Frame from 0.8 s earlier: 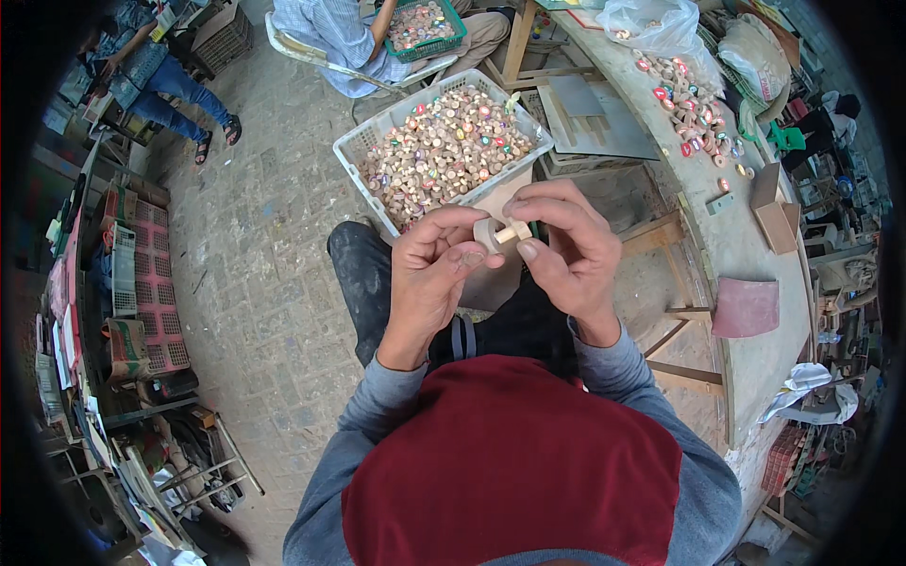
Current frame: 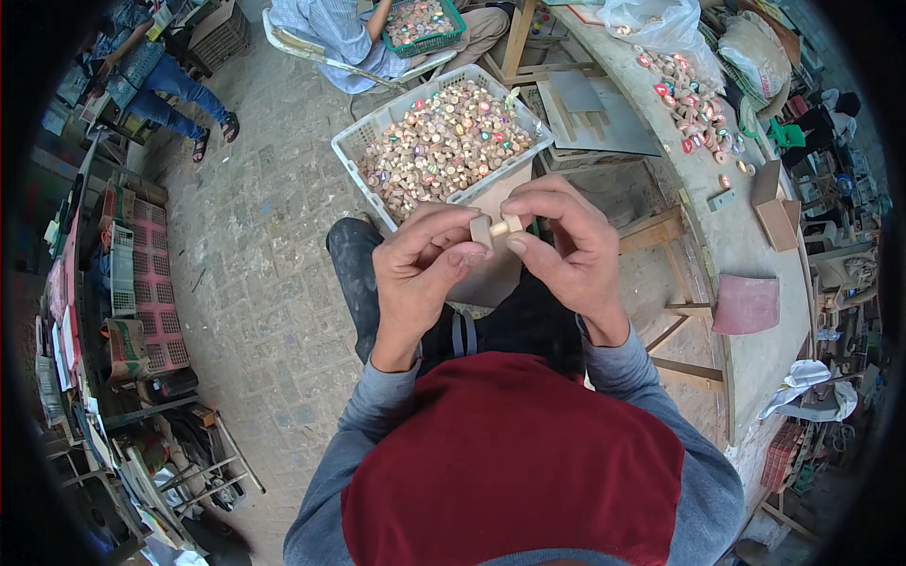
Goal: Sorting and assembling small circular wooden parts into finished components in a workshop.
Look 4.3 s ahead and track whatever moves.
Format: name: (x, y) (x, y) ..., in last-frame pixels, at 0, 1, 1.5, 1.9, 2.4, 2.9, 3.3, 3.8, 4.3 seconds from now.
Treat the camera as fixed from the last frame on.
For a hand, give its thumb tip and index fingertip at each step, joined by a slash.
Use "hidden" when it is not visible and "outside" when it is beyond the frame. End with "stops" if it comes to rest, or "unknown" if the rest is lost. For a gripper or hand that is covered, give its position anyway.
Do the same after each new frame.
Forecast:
small round wooden stamp with knob handle: (494, 229) (488, 218) (487, 231) (513, 262) (542, 284) (540, 292) (528, 271) (523, 280) (518, 277)
left hand: (471, 250)/(471, 212) (478, 243)/(463, 203) (484, 241)/(478, 215) (535, 303)/(498, 189) (578, 324)/(560, 228) (577, 329)/(556, 233) (523, 280)/(514, 212) (509, 284)/(502, 206) (510, 285)/(514, 226)
right hand: (516, 243)/(508, 207) (511, 231)/(504, 198) (492, 250)/(507, 199) (497, 283)/(514, 243) (516, 309)/(531, 258) (510, 315)/(525, 265) (512, 286)/(517, 244) (503, 293)/(507, 251) (503, 289)/(513, 253)

